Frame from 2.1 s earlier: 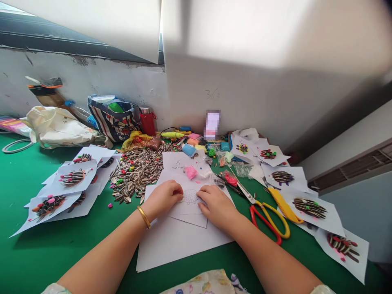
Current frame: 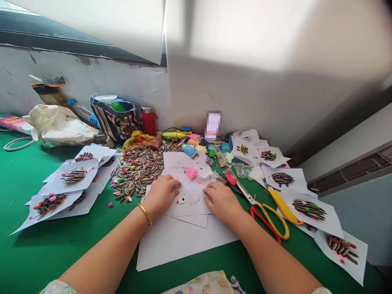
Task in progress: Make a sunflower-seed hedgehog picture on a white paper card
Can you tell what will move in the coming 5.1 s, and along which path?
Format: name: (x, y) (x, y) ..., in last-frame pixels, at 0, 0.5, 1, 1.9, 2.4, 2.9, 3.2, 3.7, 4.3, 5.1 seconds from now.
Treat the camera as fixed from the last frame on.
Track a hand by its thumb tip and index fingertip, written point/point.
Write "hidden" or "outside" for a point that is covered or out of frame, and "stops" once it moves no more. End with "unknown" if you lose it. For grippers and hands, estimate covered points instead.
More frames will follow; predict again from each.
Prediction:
small clear plastic bag: hidden hidden hidden (220, 161) (190, 183) (193, 186) (194, 186) (191, 187) (191, 187) (193, 194)
left hand: (176, 190)/(181, 185) (177, 188)/(182, 186) (177, 186)/(182, 186) (180, 187)/(183, 185) (182, 180)/(184, 181) (190, 187)/(184, 184) (192, 190)/(184, 186) (185, 183)/(184, 180) (186, 184)/(185, 179) (192, 192)/(186, 195)
right hand: (206, 197)/(203, 194) (232, 174)/(228, 174) (235, 161)/(231, 162) (222, 160)/(224, 164) (199, 189)/(199, 192) (199, 199)/(199, 188) (201, 195)/(199, 192) (200, 196)/(199, 182) (200, 196)/(199, 183) (203, 189)/(199, 186)

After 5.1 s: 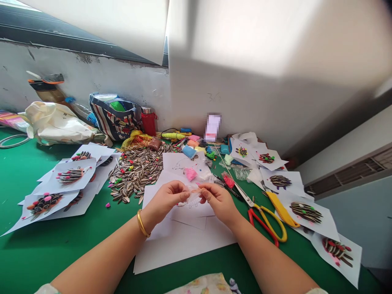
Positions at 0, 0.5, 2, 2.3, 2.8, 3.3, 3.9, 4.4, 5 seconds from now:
left hand: (192, 194)/(186, 196) (192, 196)/(187, 198) (190, 194)/(192, 189) (194, 198)/(187, 196) (193, 195)/(190, 197) (191, 191)/(193, 192) (189, 190)/(188, 192) (194, 198)/(189, 199) (192, 193)/(189, 198)
right hand: (203, 191)/(198, 188) (203, 190)/(198, 188) (202, 193)/(198, 188) (201, 195)/(197, 190) (201, 195)/(196, 190) (200, 195)/(196, 188) (196, 200)/(194, 191) (201, 198)/(198, 189) (202, 200)/(194, 195)

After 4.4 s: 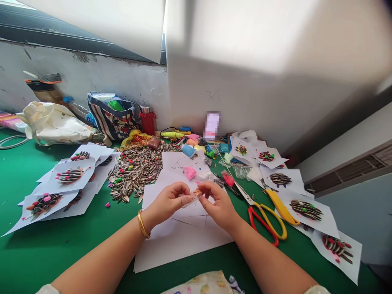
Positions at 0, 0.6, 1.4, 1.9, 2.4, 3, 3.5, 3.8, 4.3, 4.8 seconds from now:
left hand: (194, 197)/(188, 197) (192, 192)/(189, 196) (193, 194)/(192, 197) (191, 190)/(190, 197) (193, 193)/(191, 198) (191, 189)/(191, 191) (191, 191)/(192, 192) (195, 193)/(194, 196) (194, 189)/(194, 196) (193, 194)/(185, 191)
right hand: (201, 196)/(198, 187) (201, 198)/(193, 194) (206, 193)/(199, 192) (206, 192)/(200, 192) (210, 193)/(208, 197) (201, 194)/(196, 190) (200, 195)/(197, 187) (202, 192)/(199, 198) (199, 196)/(195, 195) (209, 184)/(203, 187)

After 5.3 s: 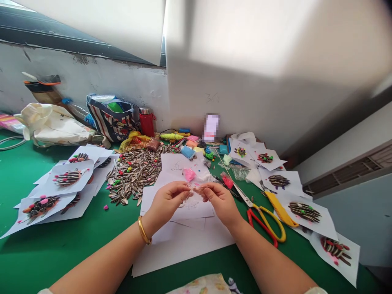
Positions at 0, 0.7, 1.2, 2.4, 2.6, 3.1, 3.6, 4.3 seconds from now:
small clear plastic bag: (194, 194) (194, 198) (192, 198) (193, 198) (194, 196) (193, 196) (198, 192) (218, 170)
small piece of brown clay: (198, 189) (199, 193) (195, 195) (194, 193) (194, 191) (193, 193) (193, 192) (184, 183)
left hand: (189, 193)/(190, 192) (190, 198)/(189, 200) (190, 197)/(193, 197) (191, 196)/(191, 201) (190, 194)/(190, 197) (192, 197)/(194, 198) (187, 193)/(189, 194) (186, 186)/(184, 175)
right hand: (205, 188)/(201, 188) (204, 191)/(200, 189) (200, 193)/(195, 195) (196, 197)/(197, 201) (201, 193)/(203, 199) (196, 200)/(190, 201) (204, 189)/(202, 195) (229, 171)/(228, 169)

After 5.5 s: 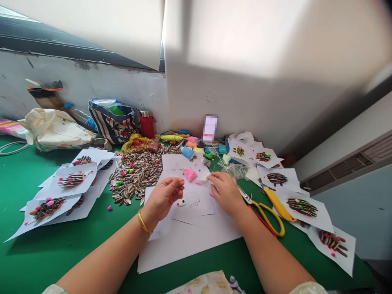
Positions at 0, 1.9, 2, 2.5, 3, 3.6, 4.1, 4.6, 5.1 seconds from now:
small piece of brown clay: (181, 189) hidden hidden (197, 195) (195, 194) (195, 190) (194, 191) (194, 194) (193, 195)
left hand: (181, 179)/(183, 182) (204, 196)/(208, 185) (188, 188)/(205, 189) (191, 192)/(193, 178) (195, 195)/(199, 190) (195, 196)/(196, 184) (193, 193)/(194, 192) (193, 193)/(194, 190) (194, 193)/(196, 194)
right hand: (214, 185)/(207, 179) (164, 246)/(159, 207) (176, 222)/(175, 188) (193, 201)/(190, 189) (195, 198)/(192, 195) (194, 196)/(192, 198) (194, 197)/(190, 193) (193, 200)/(190, 195) (191, 200)/(188, 195)

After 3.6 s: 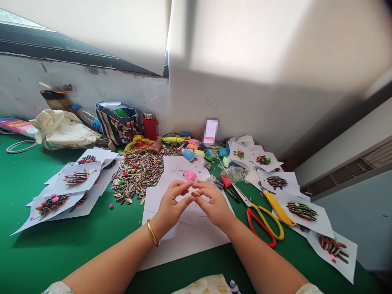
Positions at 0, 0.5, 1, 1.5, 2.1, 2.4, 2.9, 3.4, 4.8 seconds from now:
left hand: (194, 196)/(196, 184) (193, 193)/(194, 192) (193, 193)/(194, 191) (193, 193)/(195, 195) (192, 192)/(193, 185) (193, 192)/(193, 191) (192, 193)/(193, 194) (194, 194)/(195, 186) (194, 195)/(194, 197)

